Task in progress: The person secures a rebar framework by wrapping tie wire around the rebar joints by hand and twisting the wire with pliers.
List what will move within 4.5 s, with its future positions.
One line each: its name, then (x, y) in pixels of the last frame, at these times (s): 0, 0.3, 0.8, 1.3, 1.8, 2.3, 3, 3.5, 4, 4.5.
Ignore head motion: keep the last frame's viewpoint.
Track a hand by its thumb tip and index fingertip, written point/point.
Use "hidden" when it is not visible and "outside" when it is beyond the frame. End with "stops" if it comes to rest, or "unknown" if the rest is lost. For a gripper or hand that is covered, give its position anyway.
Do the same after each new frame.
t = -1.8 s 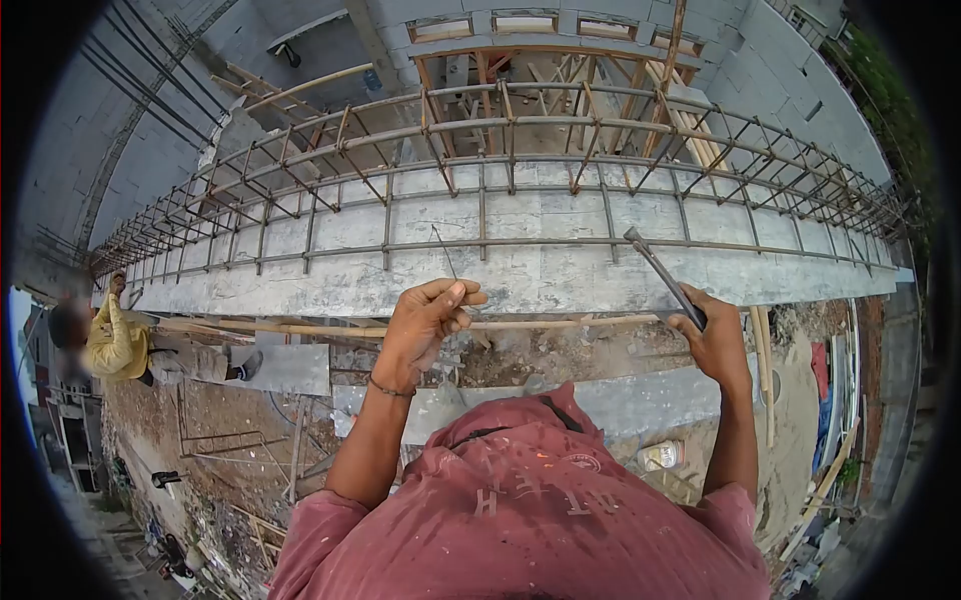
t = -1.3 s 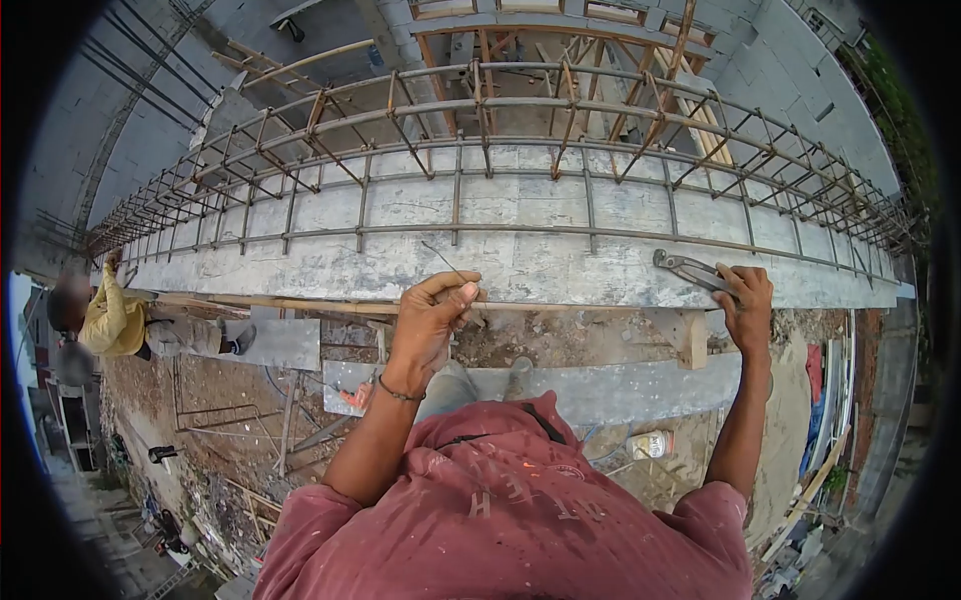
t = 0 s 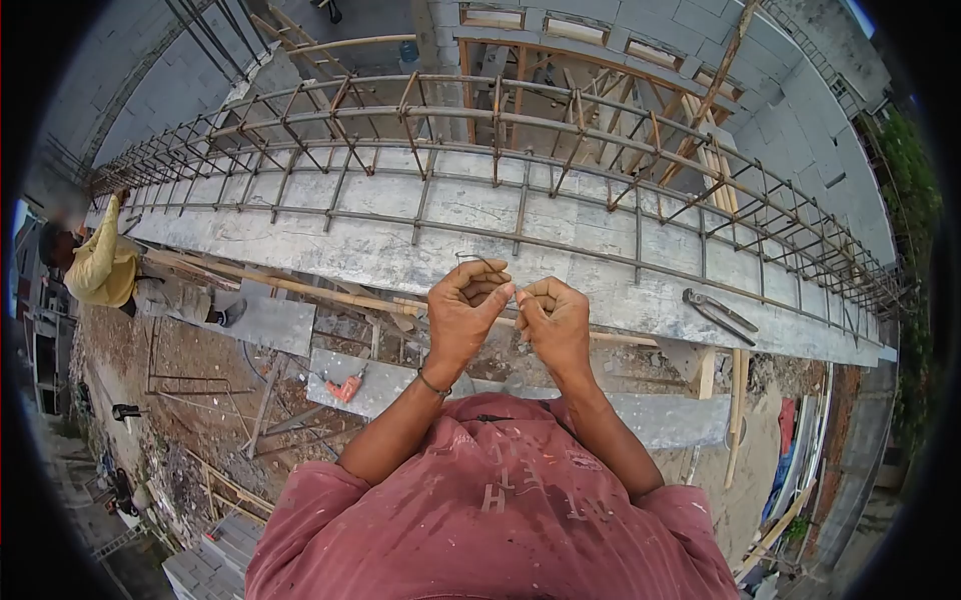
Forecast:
short piece of tie wire: (495, 274) (515, 298) (560, 234) (558, 223) (517, 236) (512, 231) (523, 243) stops
left hand: (508, 279)/(503, 262) (507, 285)/(510, 279) (524, 271)/(523, 251) (449, 280)/(453, 268) (494, 222)/(486, 199) (487, 212)/(483, 212) (530, 267)/(532, 256) (532, 273)/(526, 256) (503, 259)/(499, 243) (515, 267)/(494, 246)
right hand: (520, 291)/(518, 297) (520, 298)/(522, 303) (576, 238)/(575, 230) (564, 210)/(566, 212) (530, 220)/(531, 219) (530, 223)/(527, 222) (529, 231)/(521, 224) (523, 244)/(514, 228) (530, 259)/(517, 233) (534, 257)/(517, 237)

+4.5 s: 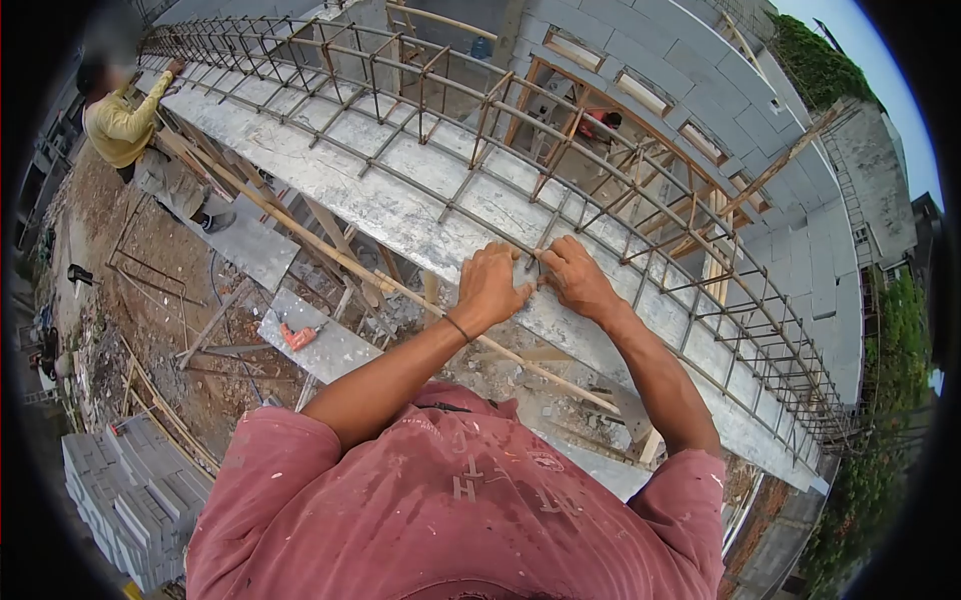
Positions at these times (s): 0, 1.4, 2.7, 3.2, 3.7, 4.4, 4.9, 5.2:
left hand: (526, 280)/(513, 253) (529, 284)/(516, 257) (509, 250)/(511, 248) (510, 251)/(513, 249) (513, 254)/(515, 249) (532, 246)/(530, 230) (527, 261)/(511, 232) (532, 256)/(524, 223)
right hand: (545, 277)/(539, 253) (542, 266)/(540, 246) (541, 265)/(543, 250) (540, 265)/(538, 245) (535, 268)/(535, 249) (546, 263)/(552, 254) (537, 266)/(539, 251) (515, 274)/(533, 254)

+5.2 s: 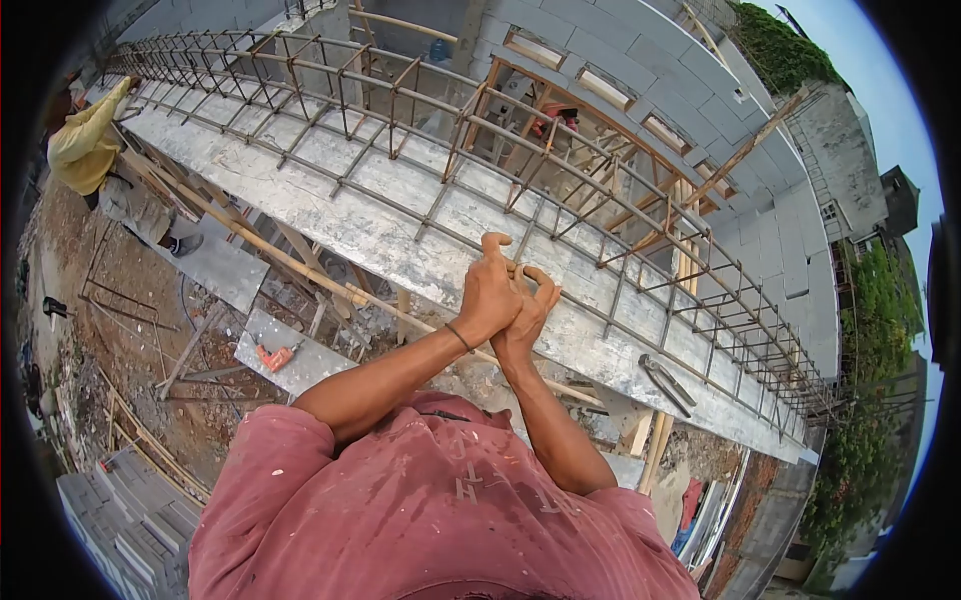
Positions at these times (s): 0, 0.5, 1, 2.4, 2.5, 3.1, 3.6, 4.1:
left hand: (513, 269)/(503, 237) (511, 265)/(499, 229) (497, 268)/(518, 231) (507, 271)/(512, 264) (504, 272)/(510, 265) (502, 272)/(508, 264) (510, 270)/(511, 263) (512, 272)/(518, 265)
right hand: (496, 288)/(512, 267) (516, 297)/(514, 266) (623, 343)/(634, 312) (518, 261)/(522, 257) (517, 260)/(522, 259) (521, 255)/(522, 258) (626, 318)/(625, 317) (678, 409)/(683, 379)

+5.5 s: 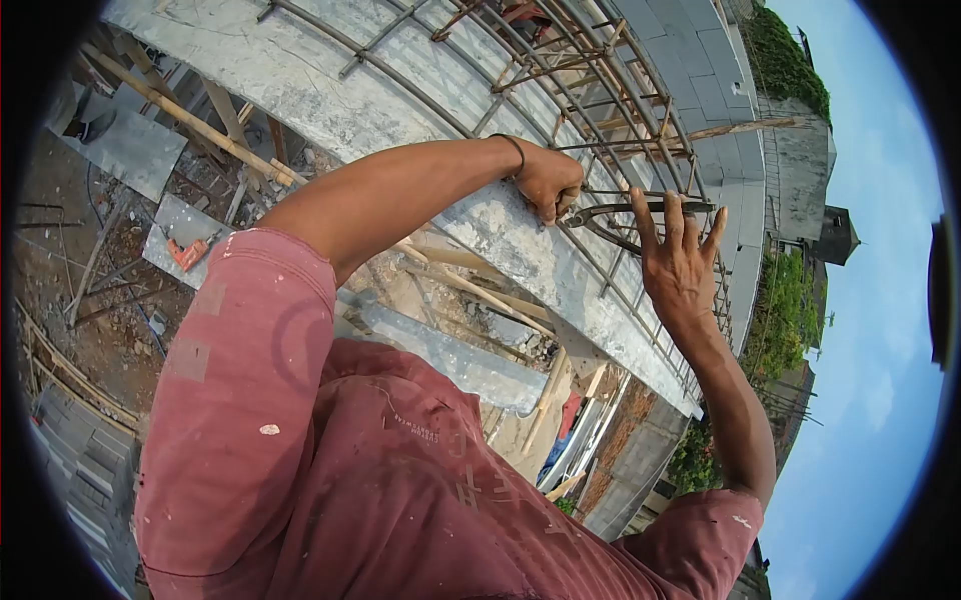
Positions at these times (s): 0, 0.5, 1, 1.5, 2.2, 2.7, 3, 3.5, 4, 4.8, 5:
steel pincer pliers: (625, 220) (621, 228) (614, 232) (609, 217) (602, 218) (596, 233) (593, 225) (574, 189) (584, 226) (555, 171) (577, 200)
left hand: (542, 221)/(544, 212) (544, 223)/(543, 209) (543, 224)/(544, 211) (542, 224)/(547, 210) (540, 227)/(549, 212) (550, 184)/(557, 189) (566, 177)/(577, 182) stops
right hand: (670, 234)/(637, 190) (662, 235)/(633, 192) (657, 235)/(626, 192) (647, 213)/(633, 179) (640, 219)/(655, 218) (616, 266)/(639, 278) (627, 268)/(654, 263) (645, 220)/(659, 211) (624, 274)/(638, 261) (645, 214)/(645, 189) (641, 228)/(658, 237)

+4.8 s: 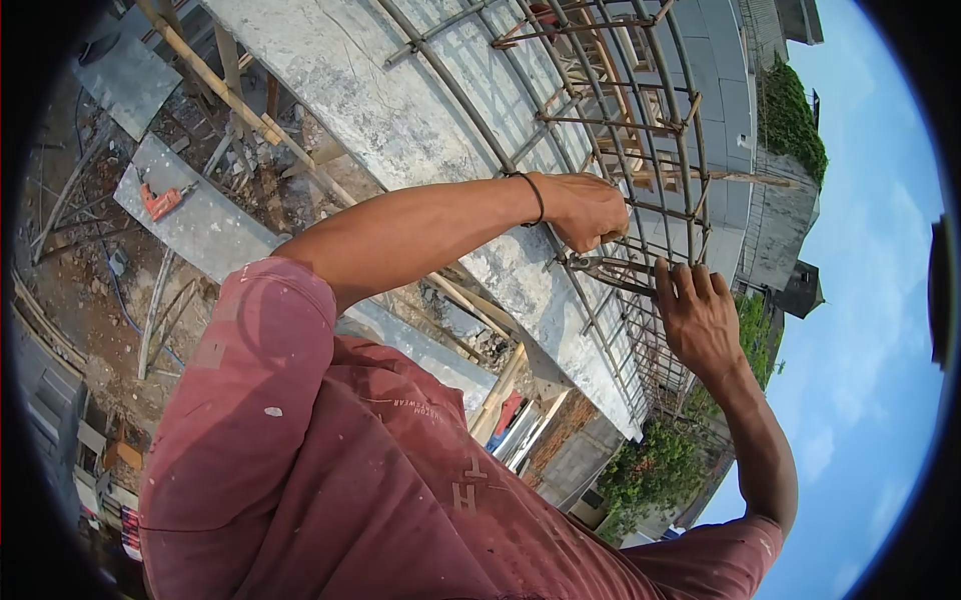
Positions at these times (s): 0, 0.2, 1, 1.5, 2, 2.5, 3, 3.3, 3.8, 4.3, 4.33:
steel pincer pliers: (628, 276) (625, 288) (621, 292) (625, 294) (622, 283) (609, 301) (585, 316) (585, 334) (571, 348) (597, 371) (597, 376)
left hand: (585, 229)/(591, 231) (584, 225)/(592, 229) (584, 228)/(593, 233) (583, 227)/(593, 232) (584, 230)/(589, 234) (584, 228)/(591, 232) (585, 226)/(594, 231) (589, 228)/(605, 231) (373, 334)/(378, 328) (370, 360)/(365, 343) (389, 364)/(381, 344)
right hand: (660, 289)/(666, 265) (650, 296)/(660, 304) (644, 305)/(660, 318) (650, 292)/(660, 329) (658, 298)/(669, 283) (626, 332)/(648, 308) (556, 339)/(550, 350) (562, 349)/(554, 355) (575, 366)/(581, 351) (592, 393)/(620, 373) (594, 396)/(622, 378)

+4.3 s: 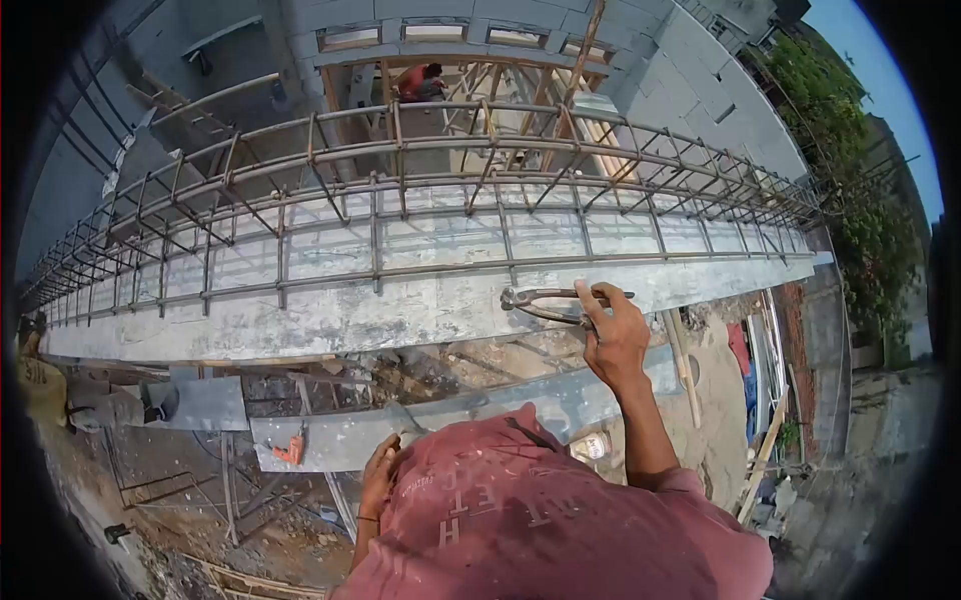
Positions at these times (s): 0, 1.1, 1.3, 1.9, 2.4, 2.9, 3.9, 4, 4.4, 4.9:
steel pincer pliers: (559, 304) (616, 460) (650, 414) (675, 292) (639, 470) (668, 445) (746, 304) (739, 292) stops
left hand: (391, 444)/(397, 432) (621, 259)/(624, 248) (619, 257)/(623, 249) (625, 258)/(626, 254) (628, 258)/(630, 250) (737, 255)/(738, 245) (738, 251)/(747, 243) stops
right hand: (597, 322)/(581, 279) (625, 444)/(624, 446) (658, 405)/(654, 408) (684, 297)/(679, 303) (656, 459)/(655, 459) (688, 432)/(688, 433) (781, 305)/(784, 290) (775, 296)/(778, 279) (772, 281)/(777, 265) (770, 255)/(771, 246)

